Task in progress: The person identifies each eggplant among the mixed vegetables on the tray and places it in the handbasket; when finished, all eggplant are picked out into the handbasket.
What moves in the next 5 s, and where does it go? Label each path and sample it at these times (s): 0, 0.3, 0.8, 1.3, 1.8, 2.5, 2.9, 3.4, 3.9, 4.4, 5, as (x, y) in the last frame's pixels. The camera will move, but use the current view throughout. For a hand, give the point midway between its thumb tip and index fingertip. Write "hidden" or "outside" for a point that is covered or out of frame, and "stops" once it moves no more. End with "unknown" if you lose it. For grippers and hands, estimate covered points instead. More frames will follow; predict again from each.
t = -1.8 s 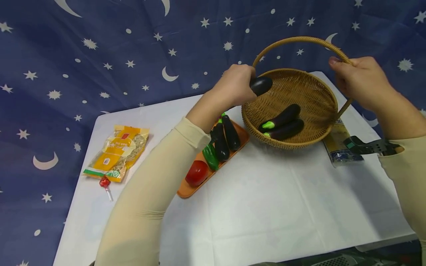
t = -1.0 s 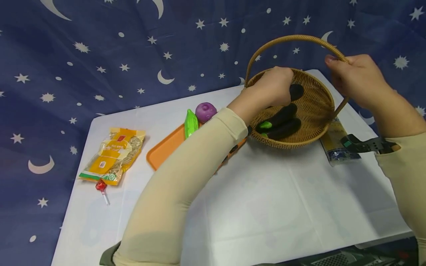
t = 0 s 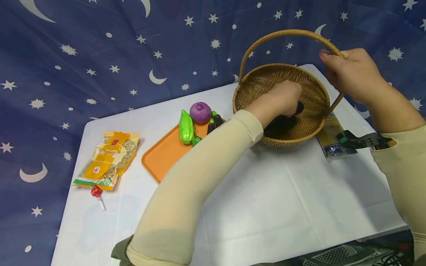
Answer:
dark purple eggplant: (292, 109) (290, 132) stops
dark purple eggplant: (212, 146) (212, 146) (212, 146) (212, 146) (212, 146) (212, 146) (212, 146) (209, 146) (200, 133) (197, 117) (205, 105)
left hand: (293, 107) (290, 111) (287, 111) (260, 99) (220, 107) (210, 130) (214, 135) (215, 138) (208, 125) (206, 114) (215, 97)
right hand: (329, 70) (329, 71) (330, 72) (327, 72) (325, 71) (323, 71) (325, 71) (325, 68) (320, 68) (321, 68) (322, 75)

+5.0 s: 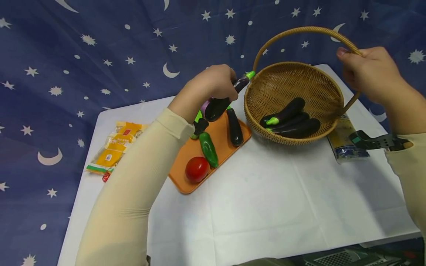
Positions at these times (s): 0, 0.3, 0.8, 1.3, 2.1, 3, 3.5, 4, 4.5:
dark purple eggplant: (228, 97) (246, 93) (282, 95) (303, 103) (299, 114) (293, 120) stops
left hand: (234, 91) (249, 91) (284, 95) (303, 105) (304, 115) (273, 87) (240, 94) (230, 117) (236, 123)

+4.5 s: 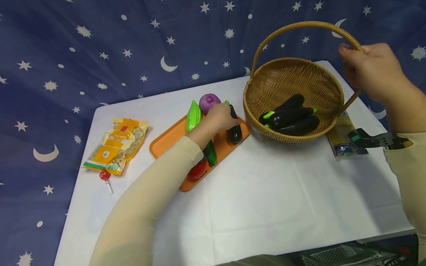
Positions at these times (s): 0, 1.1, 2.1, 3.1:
dark purple eggplant: (233, 124) (226, 118) (225, 89) (286, 91)
left hand: (234, 120) (229, 118) (229, 90) (284, 98)

